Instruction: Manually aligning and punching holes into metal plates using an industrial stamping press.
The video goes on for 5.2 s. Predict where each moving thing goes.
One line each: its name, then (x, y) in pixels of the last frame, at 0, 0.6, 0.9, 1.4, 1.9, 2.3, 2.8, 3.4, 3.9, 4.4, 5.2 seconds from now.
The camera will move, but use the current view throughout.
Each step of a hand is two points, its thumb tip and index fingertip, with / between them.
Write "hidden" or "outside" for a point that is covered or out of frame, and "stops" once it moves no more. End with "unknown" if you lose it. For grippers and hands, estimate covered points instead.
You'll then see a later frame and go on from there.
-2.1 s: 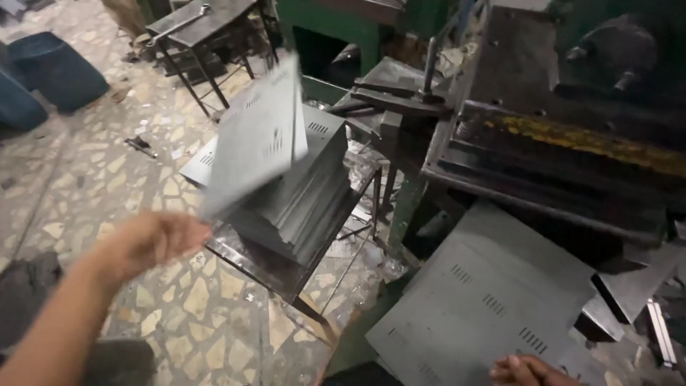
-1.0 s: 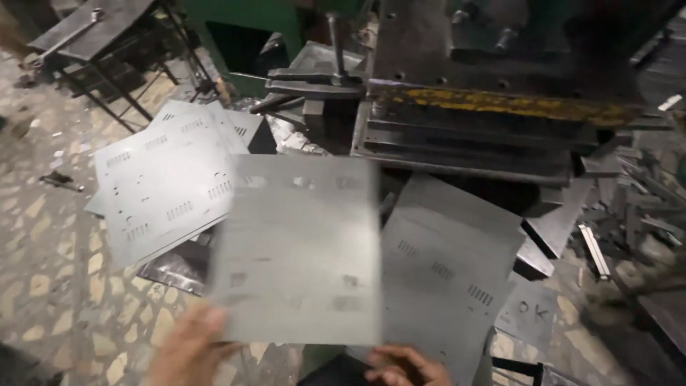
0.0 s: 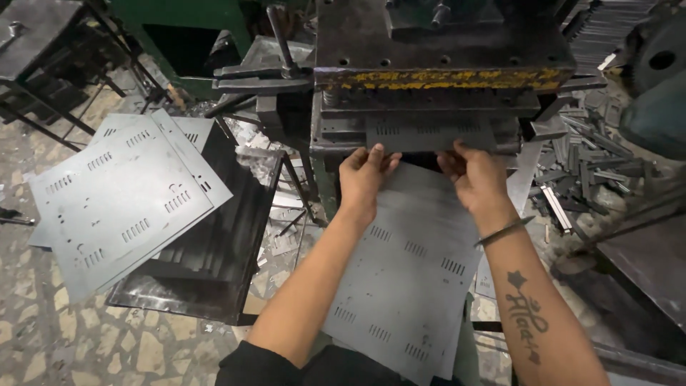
slotted grey metal plate: (429, 133) (411, 132) (402, 132) (401, 131) (402, 138) (412, 209) (404, 285) stops
slotted grey metal plate: (118, 199) (118, 199) (118, 199) (118, 199) (118, 199) (118, 199) (118, 199) (81, 222) (376, 221) (426, 136) (408, 130)
left hand: (378, 146)/(373, 150) (355, 144)/(357, 147) (348, 144)/(350, 148) (349, 144)/(353, 145) (349, 143)/(349, 146) (351, 273)/(359, 248) (328, 237)/(317, 238) (1, 332)/outside (301, 260)/(310, 245) (371, 154)/(379, 157) (349, 146)/(355, 147)
right hand: (457, 138)/(459, 144) (439, 138)/(441, 143) (429, 138)/(433, 144) (428, 138)/(431, 144) (431, 141)/(431, 144) (441, 287)/(436, 291) (436, 360)/(421, 374) (423, 321)/(408, 332) (398, 328)/(400, 297) (451, 146)/(448, 148) (423, 139)/(428, 143)

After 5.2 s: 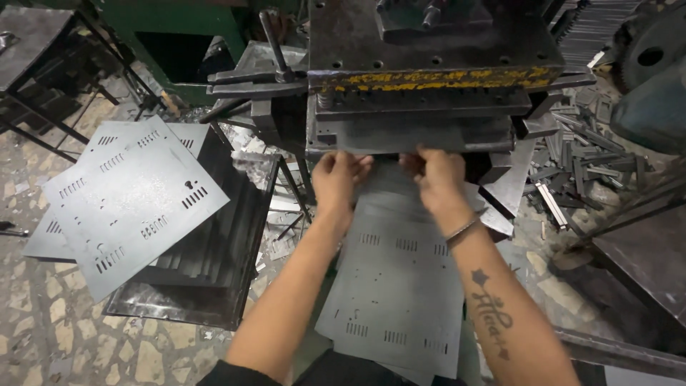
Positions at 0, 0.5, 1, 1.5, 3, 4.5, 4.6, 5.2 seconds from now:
slotted grey metal plate: (401, 135) (395, 138) (401, 145) (410, 281) (402, 292) (402, 292) (402, 292) hidden
slotted grey metal plate: (133, 204) (133, 204) (133, 204) (133, 204) (425, 163) (399, 139) (399, 140) (407, 286)
left hand: (343, 152)/(349, 153) (340, 154)/(346, 154) (340, 151)/(350, 155) (348, 339)/(331, 349) (367, 187)/(363, 188) (344, 143)/(347, 145) (345, 143)/(347, 146) (331, 343)/(326, 351)
right hand: (416, 143)/(422, 146) (416, 145)/(415, 148) (425, 153)/(422, 158) (432, 368)/(415, 373) (450, 198)/(438, 208) (415, 142)/(414, 146) (416, 142)/(416, 146) (422, 374)/(404, 385)

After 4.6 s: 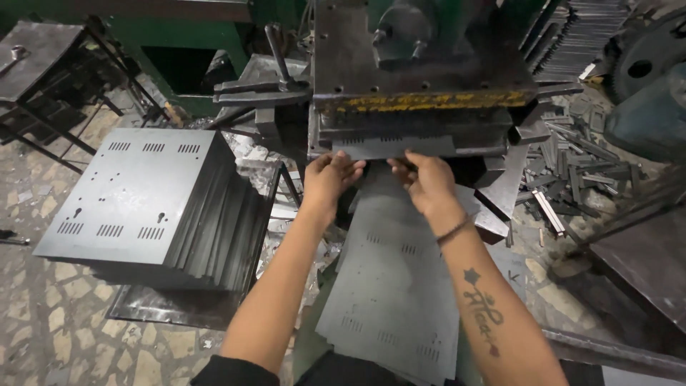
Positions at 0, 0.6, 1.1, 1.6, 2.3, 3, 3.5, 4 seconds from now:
slotted grey metal plate: (392, 147) (403, 290) (392, 297) stops
slotted grey metal plate: (131, 191) (131, 191) (131, 191) (106, 244) (397, 181) (392, 143) (388, 143) (392, 147)
left hand: (340, 150)/(342, 153) (328, 346)/(322, 355) (45, 193)/(42, 199) (48, 323)/(64, 321) (339, 200)/(353, 199) (334, 154)/(335, 156) stops
right hand: (408, 149)/(408, 153) (418, 379)/outside (434, 335)/(419, 345) (395, 332)/(382, 343) (426, 223)/(419, 223) (407, 152)/(409, 154) stops

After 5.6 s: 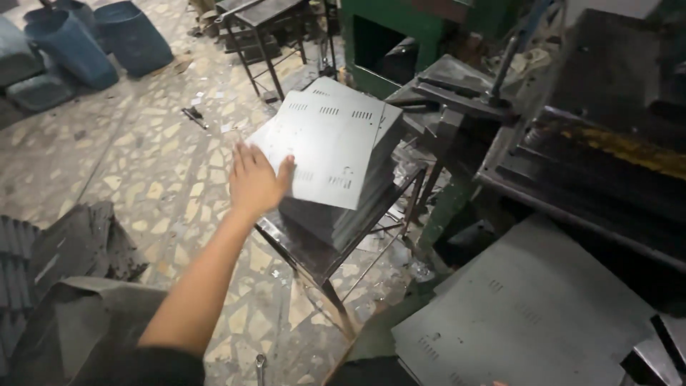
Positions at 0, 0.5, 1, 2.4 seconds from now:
slotted grey metal plate: (316, 147) (367, 175) (619, 246) (597, 210)
left hand: (290, 160)/(251, 149) (300, 206)/(307, 196) (531, 232)/(529, 230) (522, 190)/(510, 190)

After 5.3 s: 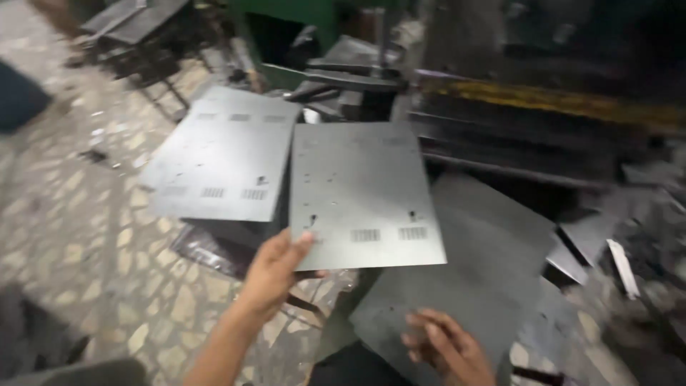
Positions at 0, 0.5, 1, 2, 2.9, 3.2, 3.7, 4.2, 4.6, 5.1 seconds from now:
slotted grey metal plate: (361, 193) (516, 169) (513, 154) (497, 145) (497, 245) (477, 276) (452, 316) stops
slotted grey metal plate: (225, 158) (225, 158) (225, 158) (225, 158) (225, 158) (225, 158) (209, 172) (298, 166) (390, 170) (519, 167)
left hand: (306, 236)/(321, 236) (457, 167)/(445, 169) (450, 152)/(442, 155) (432, 146)/(435, 150) (375, 132)/(388, 140) (361, 123)/(369, 125) (148, 194)/(132, 215) (209, 213)/(218, 211) (320, 216)/(326, 213) (450, 172)/(450, 170)
right hand: (437, 328)/(423, 315) (531, 189)/(523, 197) (525, 167)/(522, 170) (507, 160)/(505, 166) (494, 335)/(486, 331) unknown

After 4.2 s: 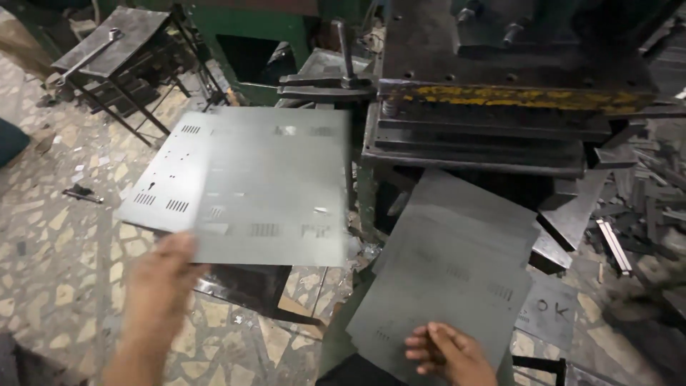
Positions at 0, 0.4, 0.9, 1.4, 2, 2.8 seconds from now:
slotted grey metal plate: (270, 184) (362, 178) (486, 162) (496, 148) (474, 149) (460, 147)
left hand: (183, 243)/(193, 240) (298, 233)/(304, 228) (420, 174)/(421, 172) (435, 156)/(430, 157) (412, 153)/(409, 154) (400, 152)/(396, 153)
right hand: (436, 328)/(419, 335) (442, 299)/(428, 280) (522, 189)/(517, 198) (530, 164)/(528, 164) (511, 166)/(511, 168) (501, 161)/(502, 164)

